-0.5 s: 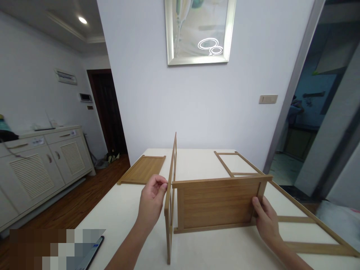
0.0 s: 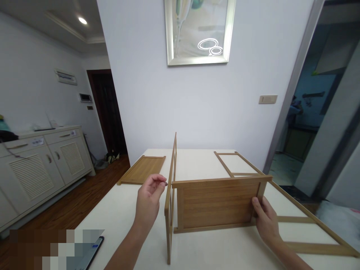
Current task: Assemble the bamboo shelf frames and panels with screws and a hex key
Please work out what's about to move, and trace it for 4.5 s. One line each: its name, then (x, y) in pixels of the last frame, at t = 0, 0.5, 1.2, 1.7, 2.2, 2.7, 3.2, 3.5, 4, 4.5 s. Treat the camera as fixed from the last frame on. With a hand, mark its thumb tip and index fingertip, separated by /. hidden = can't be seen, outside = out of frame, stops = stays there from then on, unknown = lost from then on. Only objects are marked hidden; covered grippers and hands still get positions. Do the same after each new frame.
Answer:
small metal screw: hidden hidden hidden hidden hidden hidden hidden (153, 253) (159, 231) (161, 229)
left hand: (166, 181)/(164, 181) (164, 176)/(163, 188) outside outside outside outside outside (147, 253)/(149, 247) (159, 229)/(158, 229) (162, 232)/(164, 233)

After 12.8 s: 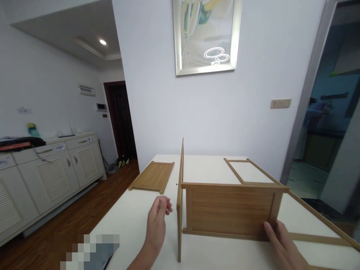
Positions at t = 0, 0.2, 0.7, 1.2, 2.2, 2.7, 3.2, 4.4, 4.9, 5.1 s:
left hand: (165, 197)/(171, 204) (173, 181)/(175, 191) (177, 177)/(176, 188) (177, 182)/(177, 182) (176, 180)/(177, 187) (177, 182)/(178, 186) (177, 182)/(178, 186) (180, 180)/(179, 194) (179, 183)/(178, 190) (179, 184)/(178, 188)
right hand: (264, 222)/(269, 224) (265, 222)/(266, 221) (267, 224)/(266, 223) (266, 223)/(266, 220) (269, 225)/(266, 218) (267, 224)/(266, 218) (260, 220)/(260, 210) (192, 189)/(183, 183) stops

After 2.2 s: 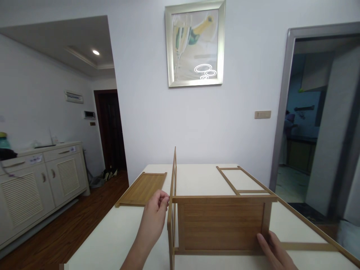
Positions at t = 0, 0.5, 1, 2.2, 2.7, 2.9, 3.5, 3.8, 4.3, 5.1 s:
solid bamboo shelf panel: (222, 224) (223, 224) (223, 225) (230, 220) stops
left hand: (168, 194)/(169, 202) (168, 196)/(170, 201) (169, 196)/(170, 200) (172, 195)/(170, 210) (171, 197)/(169, 206) (170, 199)/(170, 203) (171, 196)/(169, 208) (172, 195)/(170, 206) (172, 199)/(171, 203) (171, 195)/(170, 206)
right hand: (262, 236)/(258, 229) (260, 235)/(258, 229) (252, 233)/(252, 223) (185, 203)/(174, 197) (183, 201)/(175, 199) (184, 201)/(175, 198) (181, 201)/(177, 207) stops

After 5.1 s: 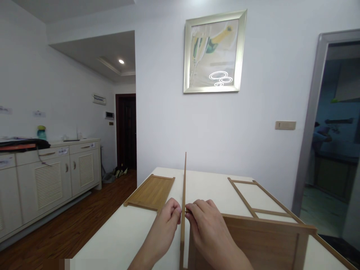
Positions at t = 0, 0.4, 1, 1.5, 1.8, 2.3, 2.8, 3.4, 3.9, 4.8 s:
solid bamboo shelf panel: (248, 245) (248, 245) (248, 245) (248, 245) (248, 245) (248, 249) (247, 255) (245, 251) (245, 249) (244, 247)
left hand: (181, 203)/(179, 215) (180, 206)/(180, 213) (182, 202)/(178, 218) (181, 204)/(180, 216) (180, 206)/(180, 216) (177, 207)/(179, 212) (167, 246)/(171, 249) outside (172, 269)/outside (171, 269)/outside
right hand: (192, 211)/(186, 217) (192, 211)/(186, 216) (192, 211)/(186, 216) (191, 211)/(185, 213) (192, 212)/(185, 216) (193, 213)/(186, 217) (192, 217)/(189, 211) outside/(184, 268) unknown

